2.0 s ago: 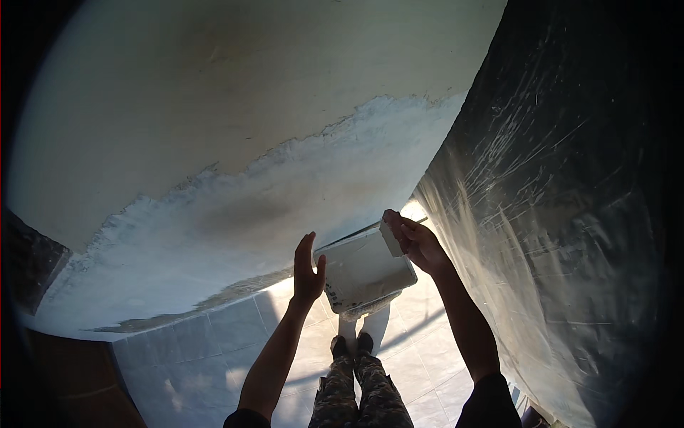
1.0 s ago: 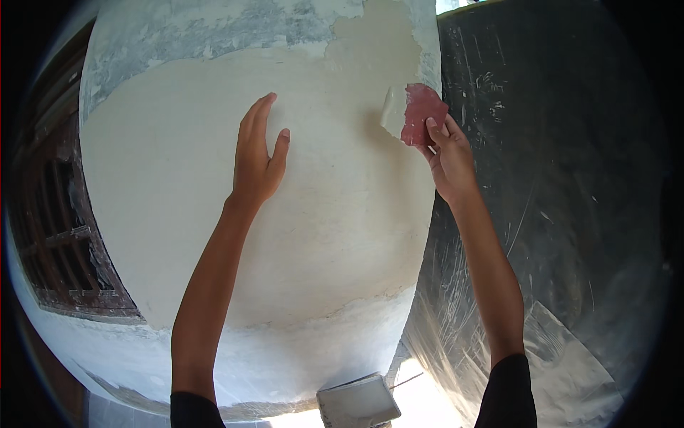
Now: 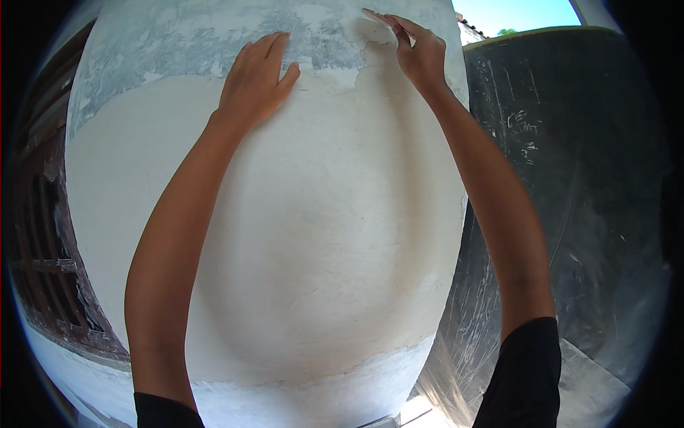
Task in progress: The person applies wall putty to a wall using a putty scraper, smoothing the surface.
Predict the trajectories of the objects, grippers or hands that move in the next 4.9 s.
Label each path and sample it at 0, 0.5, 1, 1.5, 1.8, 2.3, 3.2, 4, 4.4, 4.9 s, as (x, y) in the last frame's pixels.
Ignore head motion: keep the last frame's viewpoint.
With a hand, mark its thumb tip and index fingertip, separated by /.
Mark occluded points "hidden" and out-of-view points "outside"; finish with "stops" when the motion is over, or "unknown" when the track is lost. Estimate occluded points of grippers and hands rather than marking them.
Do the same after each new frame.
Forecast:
red plastic putty scraper: (381, 19) (364, 29) (371, 42) (379, 53) (378, 52) (406, 20) (417, 26) (409, 29) (417, 38) (420, 38)
left hand: (289, 62)/(286, 32) (291, 65)/(285, 35) (291, 63)/(282, 36) (292, 66)/(283, 37) (290, 72)/(286, 42) (294, 71)/(284, 44) (292, 73)/(278, 45) (293, 70)/(286, 42) (294, 72)/(286, 43) (295, 74)/(279, 44)
right hand: (394, 26)/(389, 14) (382, 41)/(373, 25) (387, 59)/(373, 39) (406, 69)/(383, 51) (406, 69)/(383, 51) (411, 13)/(416, 20) (426, 27)/(423, 29) (425, 28)/(427, 29) (431, 38)/(434, 39) (435, 39)/(436, 41)

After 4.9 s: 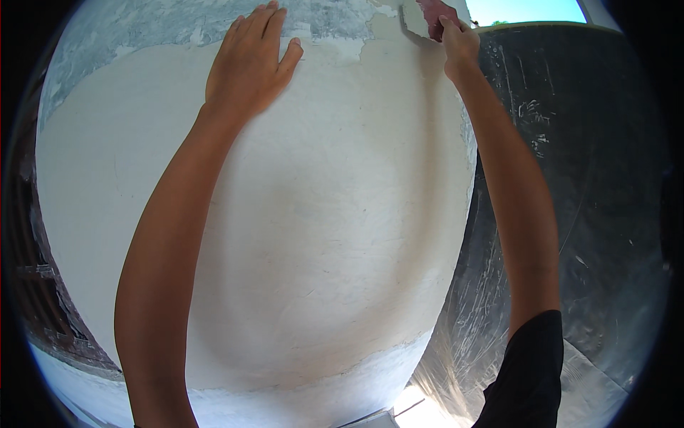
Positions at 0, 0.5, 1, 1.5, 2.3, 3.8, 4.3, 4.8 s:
red plastic putty scraper: (427, 17) (438, 24) (438, 26) (400, 10) (434, 12) (450, 32) (407, 1) (441, 17)
right hand: (445, 20)/(445, 22) (452, 26)/(453, 27) (446, 22)/(445, 23) (418, 1)/(414, 5) (443, 11)/(433, 10) (451, 25)/(449, 26) outside (457, 21)/(456, 22)

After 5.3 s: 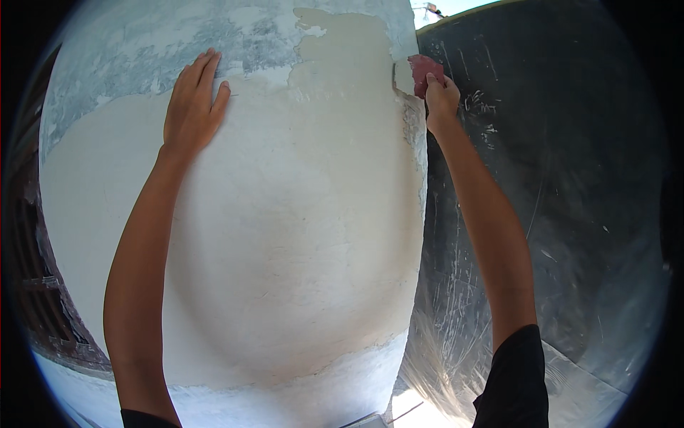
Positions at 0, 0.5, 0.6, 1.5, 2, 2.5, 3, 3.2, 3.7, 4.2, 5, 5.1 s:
red plastic putty scraper: (418, 76) (403, 156) (398, 180) (382, 415) outside outside outside outside outside outside (396, 321) (397, 310)
left hand: (219, 84)/(217, 52) (240, 122)/(237, 82) (249, 144)/(248, 101) (301, 409)/(302, 388) outside outside outside outside outside outside (285, 365)/(274, 336) (277, 352)/(265, 321)
right hand: (427, 74)/(431, 74) (418, 153)/(413, 151) (413, 177)/(407, 173) (389, 411)/(389, 407) outside outside outside outside outside outside (413, 336)/(404, 322) (413, 322)/(404, 306)

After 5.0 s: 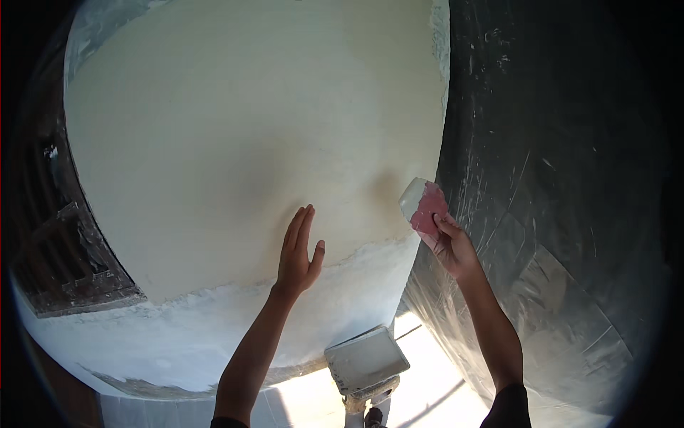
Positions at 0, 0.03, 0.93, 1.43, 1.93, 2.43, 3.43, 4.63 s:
red plastic putty scraper: (423, 205) (425, 194) outside outside outside outside outside outside
left hand: (321, 245)/(314, 213) (316, 230)/(308, 197) (269, 22)/outside (264, 4)/outside unknown
right hand: (438, 219)/(429, 208) (440, 204)/(431, 192) outside outside outside (384, 1)/outside outside outside

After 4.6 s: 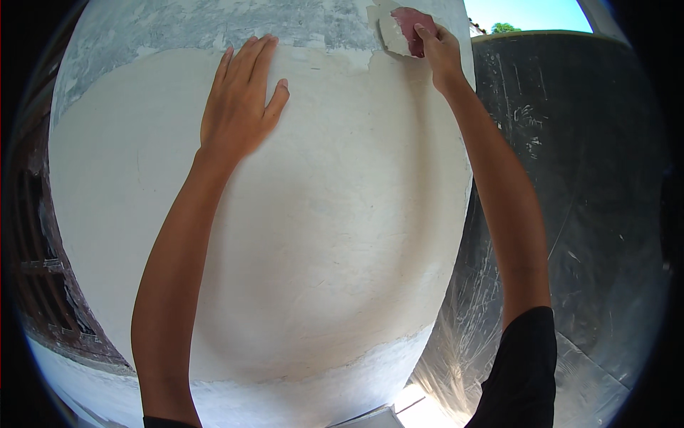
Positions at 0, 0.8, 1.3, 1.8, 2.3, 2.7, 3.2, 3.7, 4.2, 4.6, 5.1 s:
red plastic putty scraper: (406, 31) (433, 39) (420, 46) (443, 39) (437, 47) (451, 52) (446, 41) (449, 53) (409, 42) (423, 49) (415, 59)
right hand: (416, 26)/(416, 27) (445, 35)/(446, 35) (435, 38)/(437, 39) (445, 33)/(446, 36) (446, 44)/(448, 42) (458, 44)/(460, 46) (452, 35)/(451, 37) (454, 48)/(455, 49) (421, 34)/(422, 32) (436, 42)/(437, 37) (427, 50)/(429, 43)

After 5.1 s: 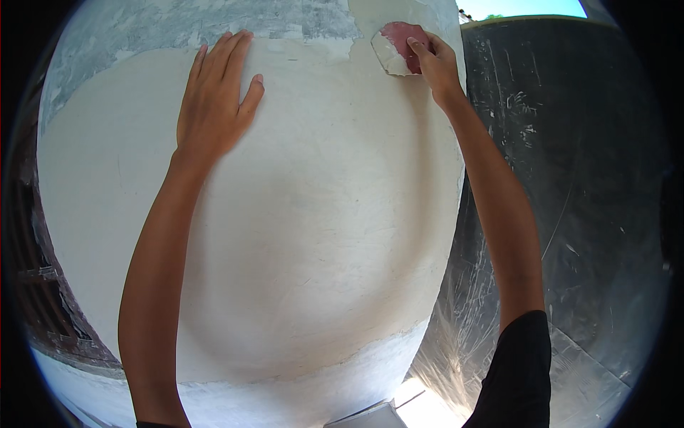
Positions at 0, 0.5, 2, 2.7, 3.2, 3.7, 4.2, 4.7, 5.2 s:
red plastic putty scraper: (399, 48) (410, 41) (411, 21) (427, 30) (395, 34) (420, 39) (390, 56) (424, 38) (397, 30)
right hand: (412, 38)/(414, 32) (430, 34)/(429, 32) (417, 14)/(416, 15) (434, 27)/(434, 28) (407, 25)/(409, 22) (429, 35)/(429, 33) (404, 45)/(407, 38) (434, 34)/(433, 34) (415, 22)/(411, 21)

